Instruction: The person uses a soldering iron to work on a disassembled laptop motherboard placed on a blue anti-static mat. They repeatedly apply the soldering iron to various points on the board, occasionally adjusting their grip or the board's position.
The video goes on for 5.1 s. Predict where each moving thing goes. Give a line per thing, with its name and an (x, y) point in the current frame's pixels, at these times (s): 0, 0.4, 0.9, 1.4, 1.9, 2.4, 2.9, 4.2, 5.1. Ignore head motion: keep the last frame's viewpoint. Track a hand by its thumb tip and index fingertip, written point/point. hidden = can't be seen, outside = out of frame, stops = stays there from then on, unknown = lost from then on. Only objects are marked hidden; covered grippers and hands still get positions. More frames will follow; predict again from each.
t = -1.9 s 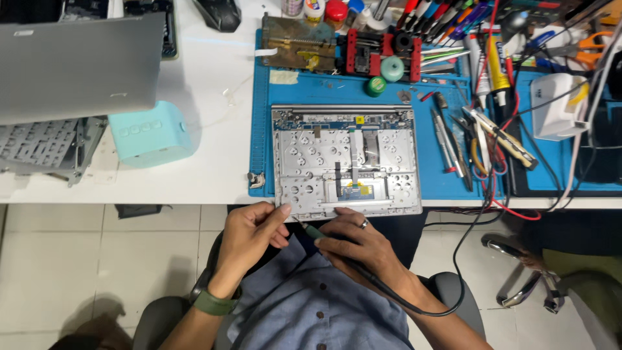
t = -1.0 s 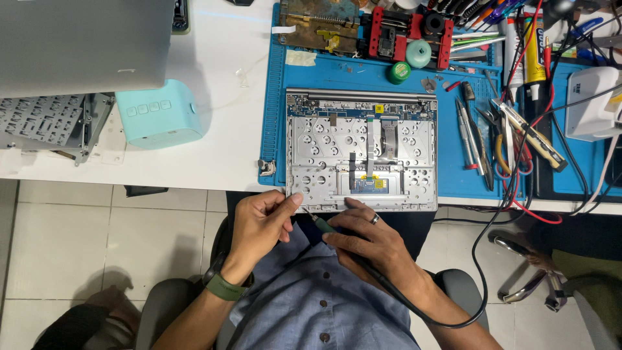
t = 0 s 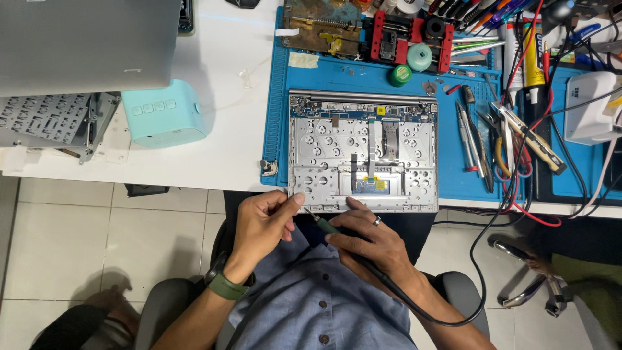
green-handled soldering iron: (346, 242) (346, 241) (346, 240) (358, 213) (322, 203) (320, 204) (319, 204) (354, 229) (350, 231)
small broken casing fragment: (269, 168) (269, 168) (269, 168) (268, 168) (273, 173) (274, 172) (274, 171) (263, 156) (263, 156)
left hand: (301, 196)/(288, 224) (301, 196)/(288, 224) (302, 196)/(289, 224) (269, 171)/(258, 158) (271, 169)/(268, 169) (273, 170)/(271, 166) (273, 169)/(272, 167) (294, 189)/(290, 216) (298, 200)/(296, 212)
right hand: (337, 248)/(329, 240) (336, 244)/(330, 239) (336, 241)/(332, 238) (345, 209)/(341, 196) (306, 199)/(302, 187) (302, 199)/(297, 188) (299, 198)/(295, 189) (340, 223)/(335, 221) (337, 222)/(333, 220)

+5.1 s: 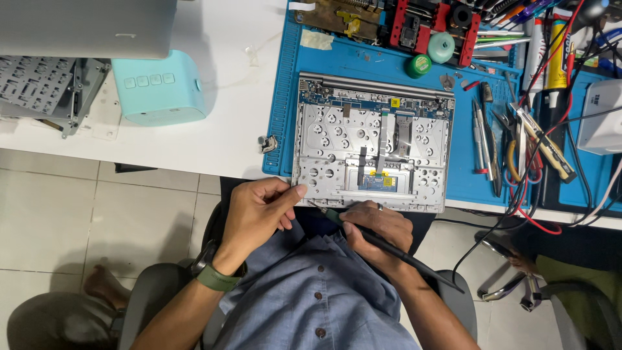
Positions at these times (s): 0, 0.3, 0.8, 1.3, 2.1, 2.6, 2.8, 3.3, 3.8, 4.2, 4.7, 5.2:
right hand: (344, 220)/(340, 218) (340, 221)/(337, 219) (340, 229)/(335, 222) (339, 233)/(333, 229) (339, 232)/(334, 231) (340, 233)/(334, 231) (341, 230)/(336, 224) (339, 228)/(335, 224) (340, 228)/(335, 225) (341, 227)/(336, 224) (339, 229)/(334, 225) (344, 225)/(341, 222)

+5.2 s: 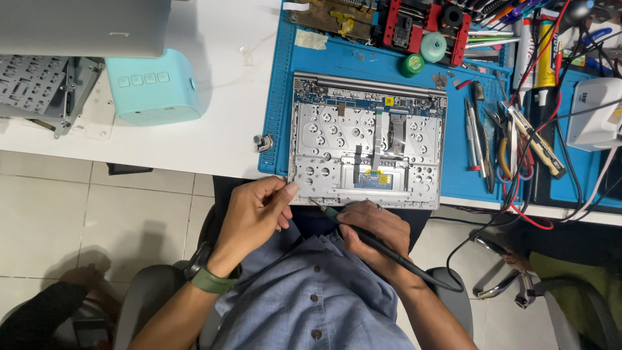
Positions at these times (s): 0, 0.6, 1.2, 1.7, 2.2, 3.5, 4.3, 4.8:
left hand: (295, 186)/(294, 207) (294, 185)/(293, 209) (293, 185)/(293, 209) (293, 186)/(293, 210) (293, 186)/(294, 210) (293, 186)/(292, 208) (312, 194)/(296, 218) (306, 190)/(301, 211)
right hand: (341, 223)/(337, 220) (332, 223)/(325, 220) (331, 224)/(326, 221) (331, 223)/(325, 221) (341, 229)/(336, 222) (349, 227)/(348, 222) (347, 230)/(346, 227) (350, 229)/(346, 227)

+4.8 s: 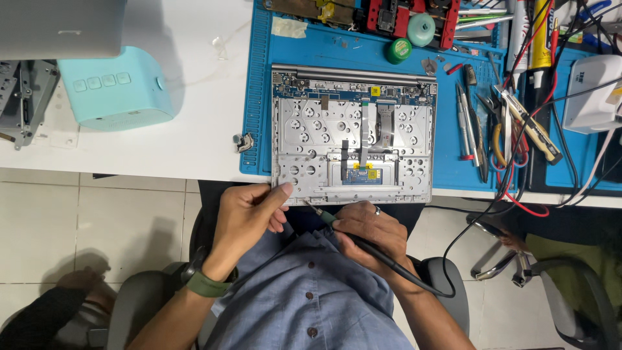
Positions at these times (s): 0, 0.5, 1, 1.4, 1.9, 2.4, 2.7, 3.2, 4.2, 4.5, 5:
green-handled soldering iron: (351, 236) (354, 235) (352, 234) (350, 236) (355, 235) (356, 244) (371, 239) stops
right hand: (335, 231)/(332, 229) (337, 228)/(333, 225) (337, 229)/(334, 225) (334, 230)/(330, 225) (338, 227)/(335, 225) (337, 236)/(334, 232) (357, 228)/(355, 226) stops

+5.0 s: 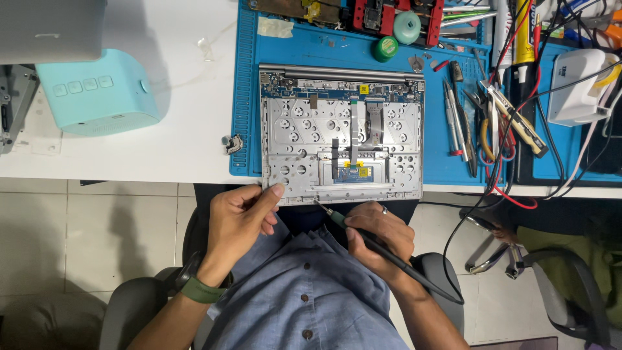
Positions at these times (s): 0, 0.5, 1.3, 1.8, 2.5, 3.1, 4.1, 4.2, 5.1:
green-handled soldering iron: (360, 236) (360, 236) (356, 235) (356, 237) (479, 215) (476, 211) (484, 222) (480, 232) (451, 238)
open silver laptop chassis: (342, 136) (342, 136) (342, 136) (342, 136) (351, 136) (357, 135) (349, 135) stops
small broken casing fragment: (232, 144) (232, 144) (232, 144) (232, 144) (232, 144) (232, 144) (263, 158) (346, 179) (407, 193)
left hand: (281, 190)/(277, 212) (280, 189)/(278, 212) (281, 190)/(278, 211) (280, 190)/(278, 212) (312, 196)/(315, 216) (286, 189)/(292, 205) (267, 154)/(265, 159) (345, 182)/(348, 180) (406, 190)/(409, 188)
right hand: (345, 226)/(343, 224) (343, 226)/(342, 224) (339, 227)/(339, 224) (340, 229)/(339, 226) (479, 211)/(479, 201) (469, 205)/(475, 197) (471, 214)/(471, 202) (464, 224)/(470, 210) (438, 230)/(441, 224)

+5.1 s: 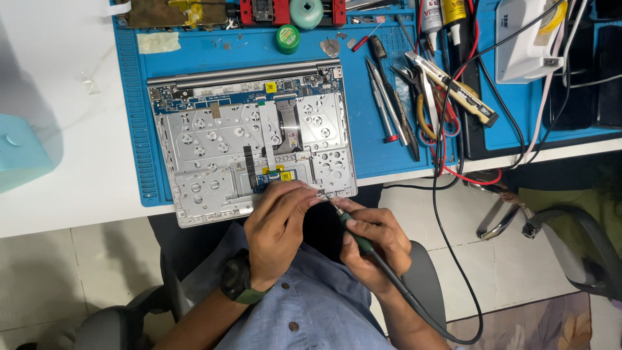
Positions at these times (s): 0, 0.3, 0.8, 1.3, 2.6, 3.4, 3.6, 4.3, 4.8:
green-handled soldering iron: (362, 241) (357, 240) (356, 236) (353, 236) (366, 235) (368, 224) (367, 223) (368, 224) (364, 227)
small broken casing fragment: (321, 195) (320, 195) (320, 195) (319, 193) (305, 194) (104, 168) stops
left hand: (313, 195)/(315, 192) (314, 196)/(314, 194) (314, 194)/(314, 192) (314, 194)/(315, 193) (300, 196)/(299, 197) (306, 220)/(305, 204) (301, 216)/(306, 201) stops
right hand: (347, 235)/(352, 226) (342, 233)/(346, 224) (343, 226)/(345, 221) (339, 228)/(342, 220) (352, 231)/(359, 219) (345, 216)/(349, 211) (343, 216)/(348, 212) (343, 220)/(348, 217) (339, 221)/(343, 222)

